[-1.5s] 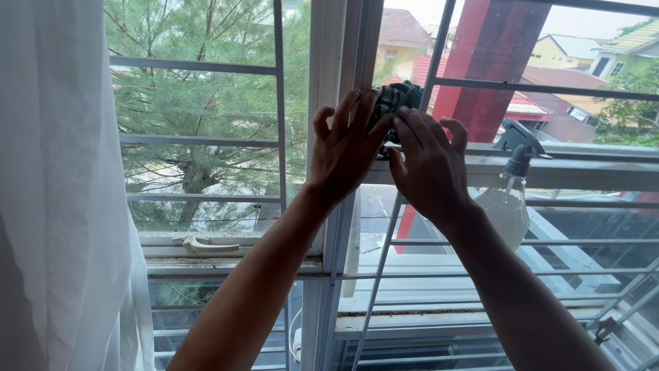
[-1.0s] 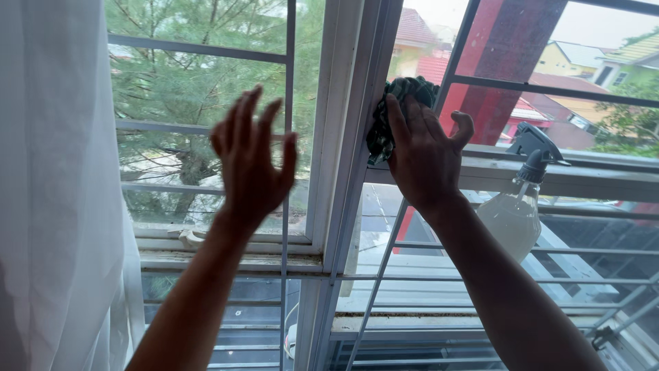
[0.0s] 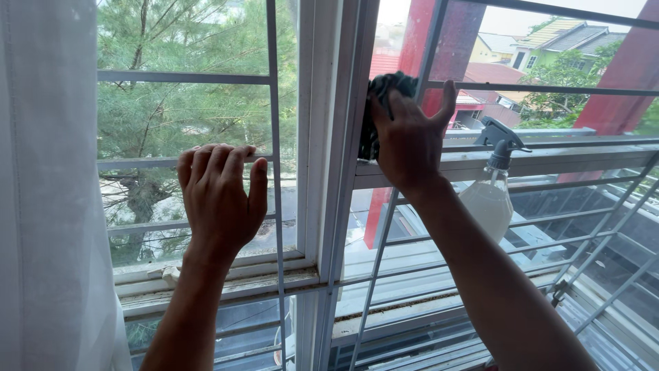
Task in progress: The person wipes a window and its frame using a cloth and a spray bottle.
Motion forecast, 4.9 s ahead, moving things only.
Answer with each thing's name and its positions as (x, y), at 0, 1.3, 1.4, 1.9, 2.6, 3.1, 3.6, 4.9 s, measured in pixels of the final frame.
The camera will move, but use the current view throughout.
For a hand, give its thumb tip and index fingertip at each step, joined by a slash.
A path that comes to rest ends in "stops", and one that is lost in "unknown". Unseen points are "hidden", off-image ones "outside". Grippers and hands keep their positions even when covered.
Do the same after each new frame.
dark green checked cloth: (385, 107) (397, 68) (396, 72) (383, 130) (441, 129) (413, 118) (432, 125) (434, 125)
left hand: (261, 159)/(249, 149) (266, 160)/(252, 155) (265, 159)/(251, 153) (267, 161)/(252, 155) (263, 160)/(250, 160) (273, 160)/(253, 162) (266, 163)/(251, 165) (282, 153)/(267, 146)
right hand: (394, 119)/(370, 96) (395, 79)/(390, 55) (395, 81)/(397, 59) (383, 142)/(371, 121) (448, 142)/(449, 111) (414, 118)/(421, 96) (431, 139)/(441, 111) (434, 131)/(441, 111)

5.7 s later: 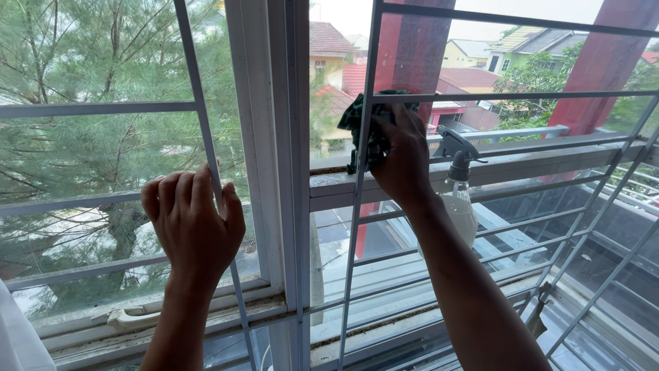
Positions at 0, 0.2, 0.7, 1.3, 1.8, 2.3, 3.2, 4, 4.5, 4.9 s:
dark green checked cloth: (373, 128) (379, 136) (392, 131) (414, 158) (402, 114) (507, 73) (377, 279) (350, 280) (311, 268) (296, 237)
translucent spray bottle with grey trigger: (455, 204) (455, 204) (455, 204) (455, 204) (455, 204) (455, 204) (455, 204) (445, 216) (443, 210) (458, 235)
left hand: (226, 183)/(210, 168) (228, 184)/(211, 169) (225, 184)/(210, 168) (226, 183)/(210, 169) (222, 183)/(209, 171) (222, 184)/(212, 173) (373, 297)/(366, 241) (353, 304)/(336, 258) (314, 286)/(291, 250) (301, 249)/(274, 219)
right hand: (363, 142)/(367, 116) (371, 147)/(375, 123) (389, 132)/(398, 111) (399, 164)/(427, 136) (388, 133)/(410, 94) (501, 84)/(514, 72) (375, 286)/(387, 267) (445, 185)/(472, 163) (433, 165)/(431, 171) (464, 173)/(461, 156)

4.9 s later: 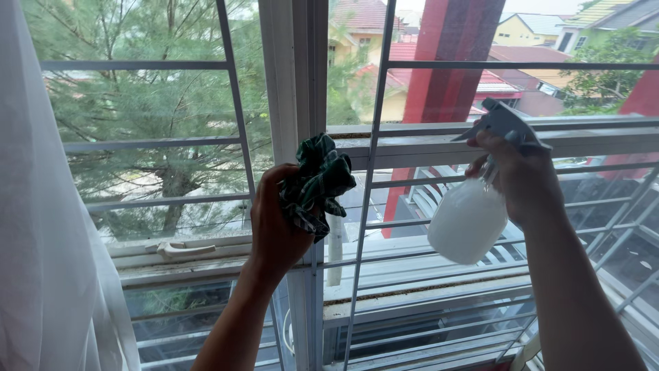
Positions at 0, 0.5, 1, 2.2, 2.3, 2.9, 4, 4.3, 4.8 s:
dark green checked cloth: (315, 185) (319, 186) (319, 216) (285, 141) (281, 141) (295, 147) (377, 144) (348, 121) (353, 122)
translucent spray bottle with grey trigger: (476, 200) (497, 275) (481, 305) (530, 202) (535, 202) (565, 204) (645, 230) (638, 261) (566, 246)
left hand: (319, 197)/(296, 167) (321, 199)/(297, 175) (316, 220)/(310, 191) (296, 156)/(285, 128) (291, 158)/(281, 130) (302, 168)/(294, 136) (380, 167)/(383, 132) (347, 140)/(339, 101) (343, 133)/(340, 122)
right hand: (486, 136)/(485, 121) (496, 226)/(478, 196) (460, 268)/(442, 241) (457, 156)/(445, 156) (461, 153)/(449, 155) (501, 152)/(483, 153) (592, 175)/(566, 172) (585, 207)/(560, 189) (548, 199)/(525, 182)

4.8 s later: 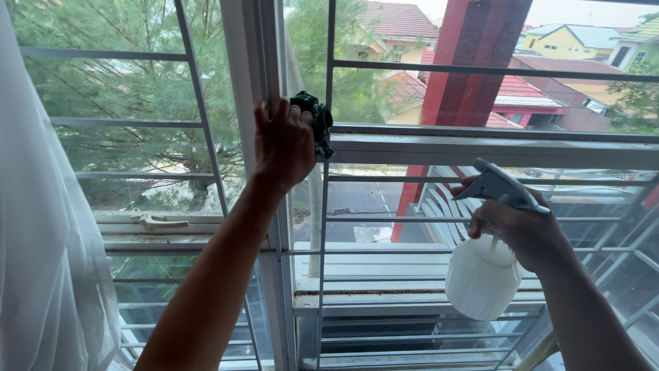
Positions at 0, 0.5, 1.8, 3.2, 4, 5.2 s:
dark green checked cloth: (311, 124) (308, 133) (301, 138) (342, 156) stops
translucent spray bottle with grey trigger: (487, 256) (467, 209) (458, 184) stops
left hand: (301, 134)/(300, 123) (297, 150)/(302, 126) (302, 147)/(301, 128) (346, 180)/(338, 152) (339, 164)/(333, 143) (343, 167)/(340, 146)
right hand: (481, 209)/(464, 191) (469, 172)/(457, 149) (462, 137)/(450, 121) (459, 147)/(448, 152) (458, 154)/(447, 143) (459, 149)/(445, 141)

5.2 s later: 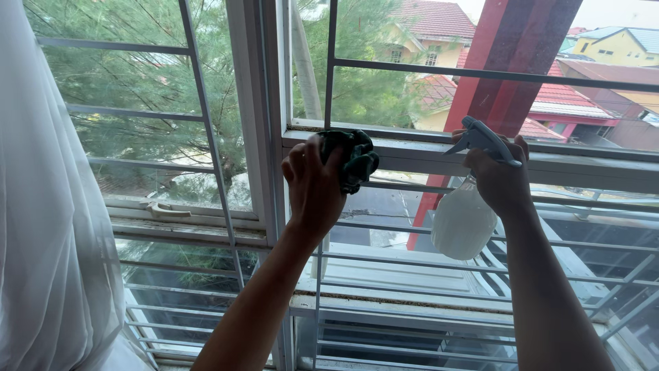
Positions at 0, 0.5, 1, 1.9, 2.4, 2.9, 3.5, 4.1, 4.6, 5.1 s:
dark green checked cloth: (349, 159) (348, 167) (362, 169) (351, 170) (359, 168) (381, 169) (380, 189) (390, 168) (404, 172) (388, 180)
translucent spray bottle with grey trigger: (466, 202) (462, 202) (465, 202) (497, 214) (522, 210) (516, 213) (513, 214) stops
left hand: (346, 171)/(343, 149) (359, 178)/(356, 146) (376, 169)/(374, 146) (359, 189)/(364, 165) (386, 179)/(369, 145) (401, 183)/(393, 152) (386, 205)/(396, 181) (420, 168)/(412, 139) (428, 181)/(431, 148) (398, 201)/(414, 172)
right hand: (470, 160)/(455, 151) (468, 160)/(455, 150) (468, 159)/(454, 153) (501, 166)/(478, 149) (522, 166)/(504, 143) (508, 172)/(500, 167) (507, 175)/(500, 168) (499, 175)/(500, 178) (501, 175)/(492, 172) (507, 176)/(496, 169)

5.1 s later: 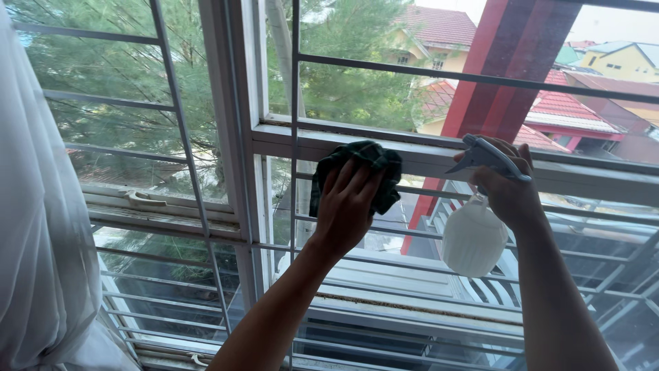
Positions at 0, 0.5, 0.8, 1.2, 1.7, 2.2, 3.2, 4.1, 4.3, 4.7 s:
dark green checked cloth: (357, 175) (362, 169) (383, 176) (335, 172) (338, 170) (391, 169) (322, 155) (390, 164) (361, 158) (370, 165)
translucent spray bottle with grey trigger: (477, 218) (473, 216) (471, 218) (471, 218) (467, 217) (471, 216) (480, 222) (487, 226) (495, 227) (494, 228)
left hand: (367, 197)/(382, 168) (376, 182)/(390, 152) (397, 199)/(410, 167) (340, 197)/(353, 169) (346, 183)/(362, 156) (401, 177)/(420, 150) (326, 174)/(338, 146) (396, 179)/(409, 146) (387, 176)/(378, 141) (403, 168)/(388, 139)
right hand: (475, 176)/(465, 169) (469, 177)/(466, 184) (466, 180)/(470, 189) (467, 177)/(468, 189) (463, 179)/(468, 187) (466, 178)/(471, 188) (471, 187)/(458, 171) stops

